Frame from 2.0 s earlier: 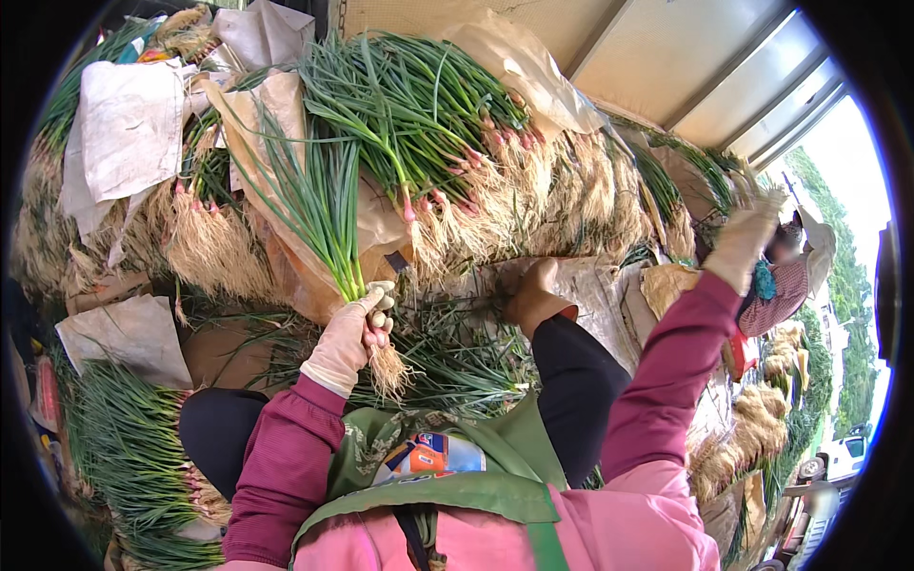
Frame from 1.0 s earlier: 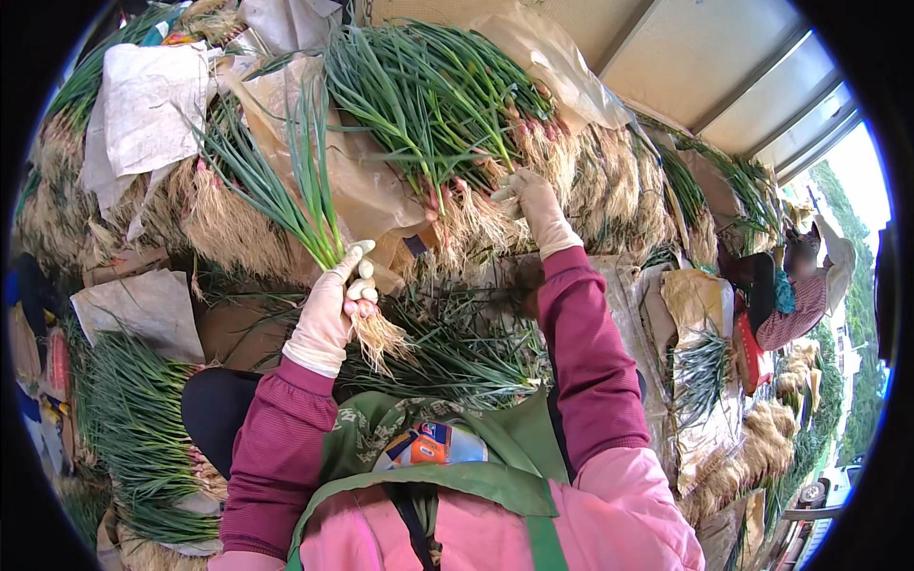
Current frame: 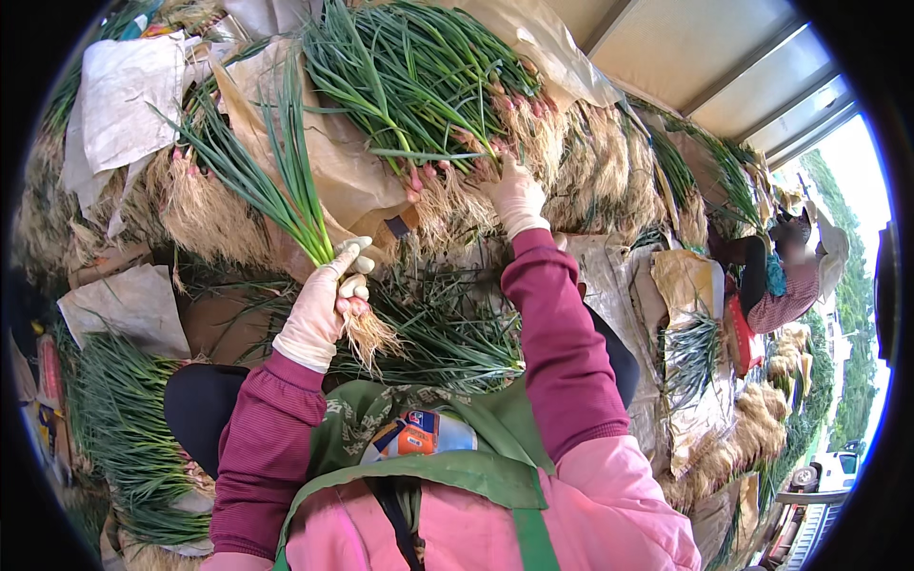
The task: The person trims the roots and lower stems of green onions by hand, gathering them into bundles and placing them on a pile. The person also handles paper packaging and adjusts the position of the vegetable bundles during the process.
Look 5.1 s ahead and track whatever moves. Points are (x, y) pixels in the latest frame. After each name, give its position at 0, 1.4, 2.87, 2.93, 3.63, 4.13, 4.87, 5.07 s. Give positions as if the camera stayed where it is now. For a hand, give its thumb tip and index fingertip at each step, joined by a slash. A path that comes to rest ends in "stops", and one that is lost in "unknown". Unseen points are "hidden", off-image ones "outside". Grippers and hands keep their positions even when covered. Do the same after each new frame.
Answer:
bunch of green onions: (317, 243) (330, 264) (324, 288) (315, 289) (233, 296) (271, 206) (321, 266) (325, 269)
single green onion: (483, 148) (360, 244) (351, 260) (340, 259) hidden hidden hidden hidden
single green onion: hidden hidden hidden hidden hidden (437, 172) (348, 245) (348, 244)
left hand: (348, 250)/(363, 244) (363, 264)/(369, 275) (345, 291)/(363, 295) (340, 296)/(358, 301) (243, 317)/(263, 283) (311, 197)/(330, 194) (356, 271)/(369, 277) (360, 272)/(370, 286)
right hand: (484, 175)/(503, 158) (378, 277)/(384, 265) (388, 193)/(388, 175) (383, 188)/(378, 175) (386, 191)/(387, 151) (442, 212)/(455, 199) (356, 227)/(363, 211) (351, 249)/(361, 238)

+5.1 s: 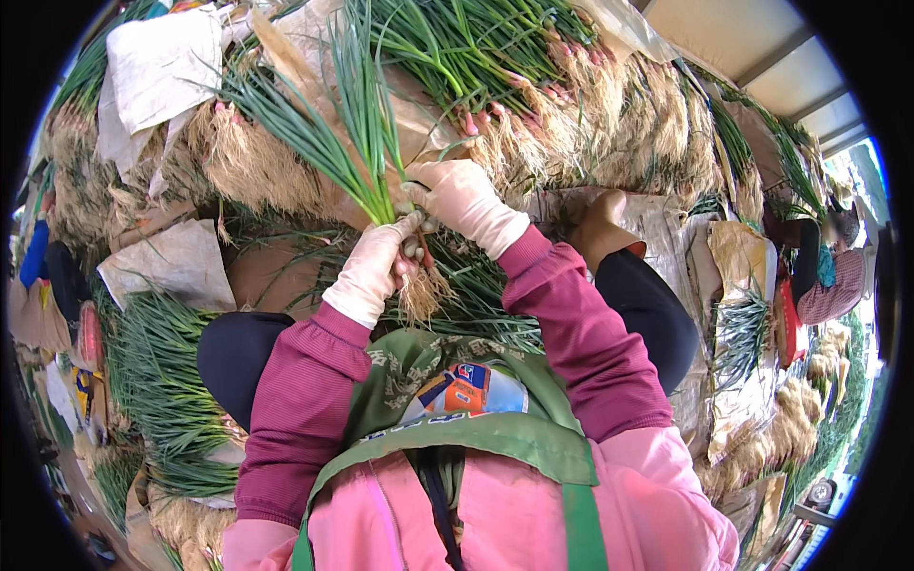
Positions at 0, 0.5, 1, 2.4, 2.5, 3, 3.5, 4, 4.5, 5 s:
bunch of green onions: (378, 208) (391, 210) (383, 188) (374, 212) (374, 216) (382, 214) (376, 213) (372, 198) (328, 165) (333, 162)
single green onion: hidden hidden hidden (398, 169) (397, 162) (440, 179) (416, 186) (409, 167) hidden hidden
left hand: (416, 212)/(426, 226) (423, 205)/(430, 220) (418, 184)/(432, 204) (416, 220)/(427, 230) (413, 221)/(424, 233) (423, 222)/(431, 227) (418, 222)/(431, 236) (398, 205)/(422, 195) (345, 159)/(367, 153) (358, 150)/(374, 159)
right hand: (407, 187)/(417, 178) (428, 224)/(434, 207) (504, 233)/(503, 215) (396, 199)/(394, 177) (395, 200)/(395, 194) (509, 152)/(512, 161) (422, 205)/(413, 198) (513, 230)/(517, 232) (507, 171)/(500, 168) (457, 148)/(470, 144)

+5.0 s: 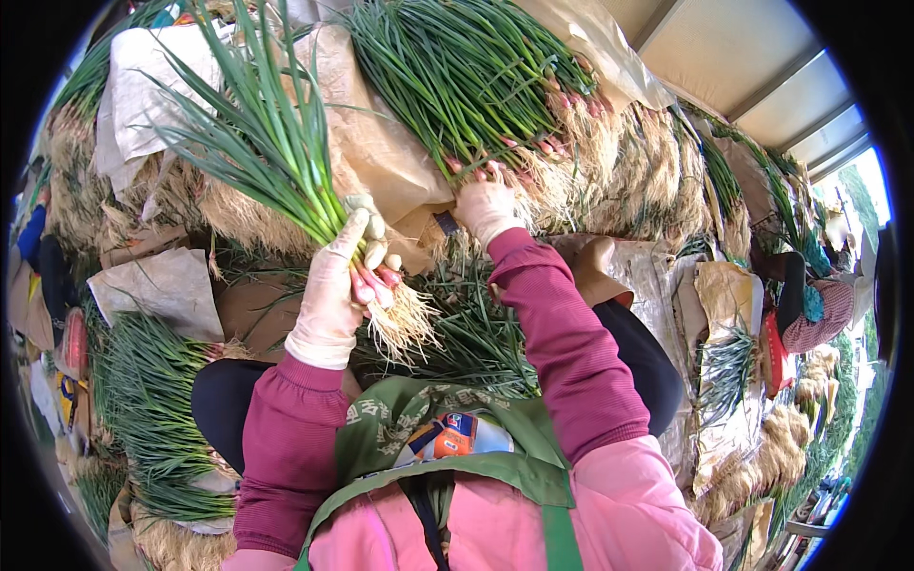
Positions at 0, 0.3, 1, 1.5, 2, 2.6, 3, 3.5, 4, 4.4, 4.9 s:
bunch of green onions: (326, 223) (351, 250) (367, 269) (338, 254) (353, 265) (355, 276) (345, 245) (361, 249) (361, 243) (357, 251) (355, 253)
single green onion: (446, 164) (436, 203) (398, 239) hidden hidden hidden hidden hidden hidden hidden hidden
single green onion: hidden hidden (466, 166) (466, 189) (376, 241) hidden hidden hidden hidden hidden hidden
single green onion: hidden hidden hidden hidden hidden hidden (451, 184) (436, 218) (389, 227) hidden hidden
left hand: (351, 213)/(367, 221) (389, 248)/(403, 263) (407, 277)/(413, 285) (378, 255)/(397, 259) (382, 263)/(396, 268) (383, 271)/(397, 270) (373, 235)/(390, 247) (403, 246)/(410, 246) (396, 243)/(408, 243) (393, 256)/(408, 260) (390, 252)/(402, 263)
right hand: (448, 199)/(460, 195) (454, 253)/(452, 260) (468, 232)/(477, 239) (467, 244)/(449, 254) (422, 186)/(434, 162) (420, 186)/(422, 169) (462, 244)/(467, 235) (452, 250)/(446, 254) (472, 235)/(465, 224) (391, 221)/(387, 222) (500, 312)/(506, 301)

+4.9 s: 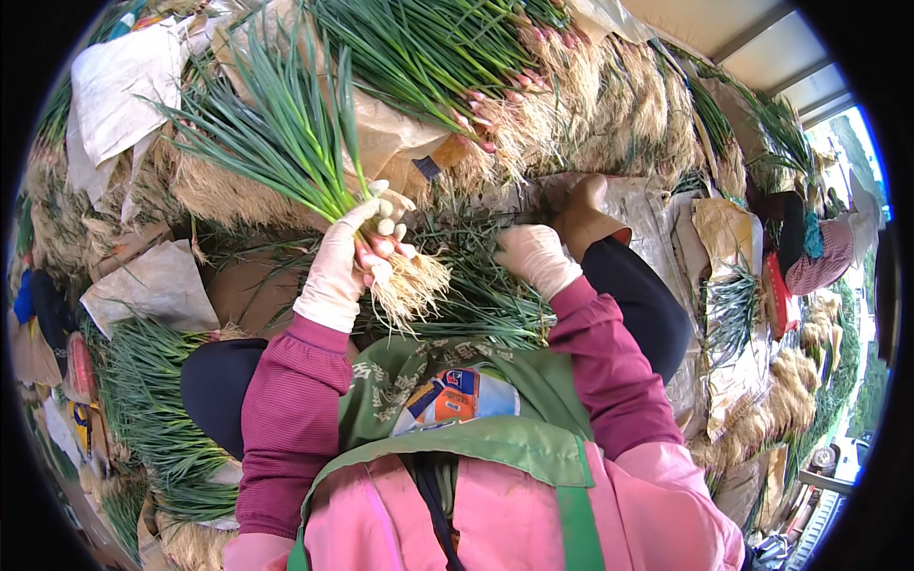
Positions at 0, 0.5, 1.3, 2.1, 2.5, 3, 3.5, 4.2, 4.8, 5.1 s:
bunch of green onions: (338, 203) (330, 189) (368, 203) (383, 219) (370, 196) (358, 191) (370, 201) (367, 193) (370, 201) (372, 212)
single green onion: hidden hidden hidden hidden (447, 118) (419, 147) (398, 185) hidden hidden hidden
single green onion: hidden hidden hidden hidden hidden (439, 115) (439, 115) (437, 114) (400, 182) hidden
left hand: (375, 198)/(389, 208) (360, 185)/(369, 214) (399, 204)/(420, 210) (409, 229)/(419, 239) (399, 200)/(413, 192) (399, 183)/(400, 201) (399, 203)/(418, 207) (397, 191)/(414, 186) (407, 208)/(413, 219) (407, 223)/(415, 228)
right hand: (498, 257)/(504, 245) (538, 204)/(524, 203) (435, 225)/(426, 235) (478, 223)/(477, 216) (454, 131)/(466, 120) (448, 182)/(453, 178) (462, 173)/(455, 173) (450, 150)/(463, 134) (446, 207)/(437, 193) (447, 180)/(440, 178)

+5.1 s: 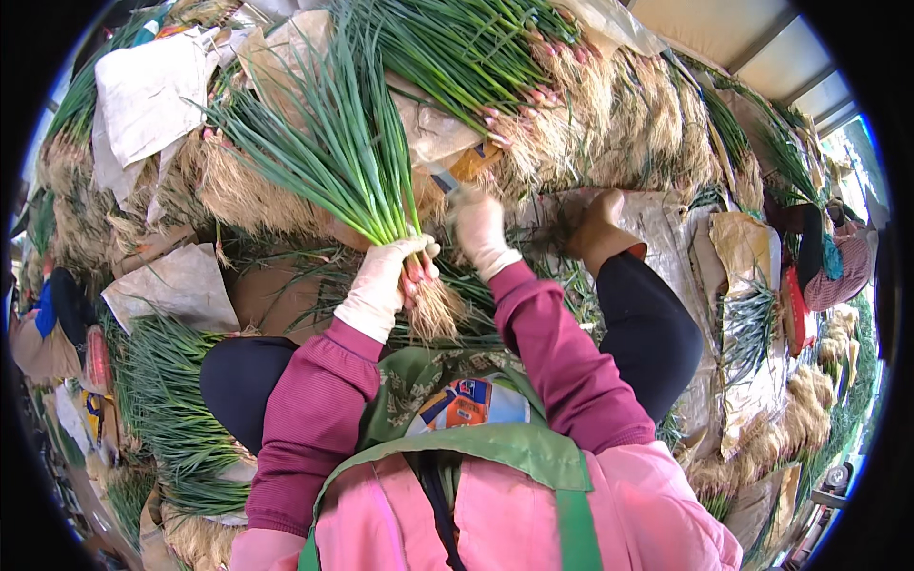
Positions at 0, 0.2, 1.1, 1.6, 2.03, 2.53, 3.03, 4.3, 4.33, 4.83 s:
bunch of green onions: (388, 226) (386, 227) (352, 199) (367, 165) (405, 168) (403, 173) (393, 150) (396, 187) (392, 191) (374, 183)
clump of loose onion leaves: (474, 307) (474, 307) (554, 325) (586, 327) (605, 369) (569, 434) (552, 438) (638, 433) (638, 433) hidden
left hand: (422, 236)/(430, 242) (416, 239)/(422, 223) (379, 213)/(388, 212) (388, 184)/(399, 189) (420, 185)/(435, 189) (440, 187)/(452, 179) (416, 169)/(408, 183) (427, 194)/(428, 209) (424, 198)/(426, 213) (405, 179)/(415, 173)
right hand: (462, 195)/(455, 193) (509, 252)/(518, 245) (499, 332)/(497, 321) (590, 360)/(601, 339) (596, 419)/(617, 402) (552, 497)/(559, 480) (566, 479)/(570, 465) (651, 349)/(656, 336) (665, 320)/(669, 305) (477, 133)/(483, 128)

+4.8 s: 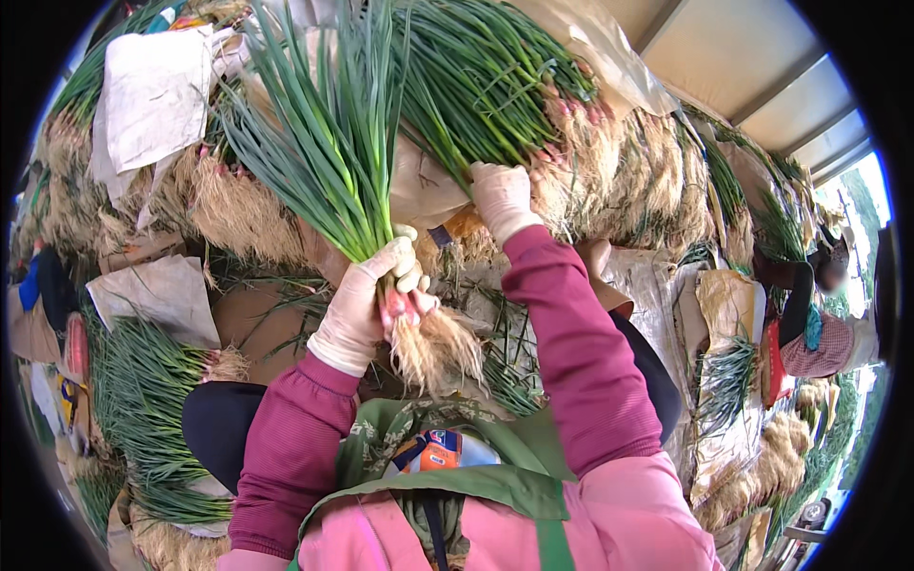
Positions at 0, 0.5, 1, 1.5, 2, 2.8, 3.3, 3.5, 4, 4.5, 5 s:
bunch of green onions: (367, 240) (383, 251) (392, 268) (380, 267) (346, 261) (381, 273) (381, 277) (385, 276) (377, 287) (395, 292) (354, 260)
single green onion: hidden (430, 207) (430, 207) (430, 207) (431, 199) (412, 268) (407, 271) (425, 273) hidden hidden hidden
left hand: (399, 240)/(410, 233) (407, 261)/(417, 262) (419, 280)/(433, 291) (409, 287)/(422, 269) (376, 265)/(388, 259) (414, 284)/(418, 307) (412, 287)/(425, 293) (414, 284)/(429, 287) (397, 291)/(411, 293) (419, 306)/(425, 318) (385, 256)/(395, 255)
right hand: (476, 183)/(482, 179) (430, 291)/(431, 282) (434, 258)/(431, 268) (510, 313)/(514, 312) (455, 228)/(446, 230) (437, 267)/(448, 265) (488, 330)/(507, 322) (427, 313)/(432, 303) (458, 277)/(452, 267) (440, 247)/(430, 255) (484, 269)/(499, 252)

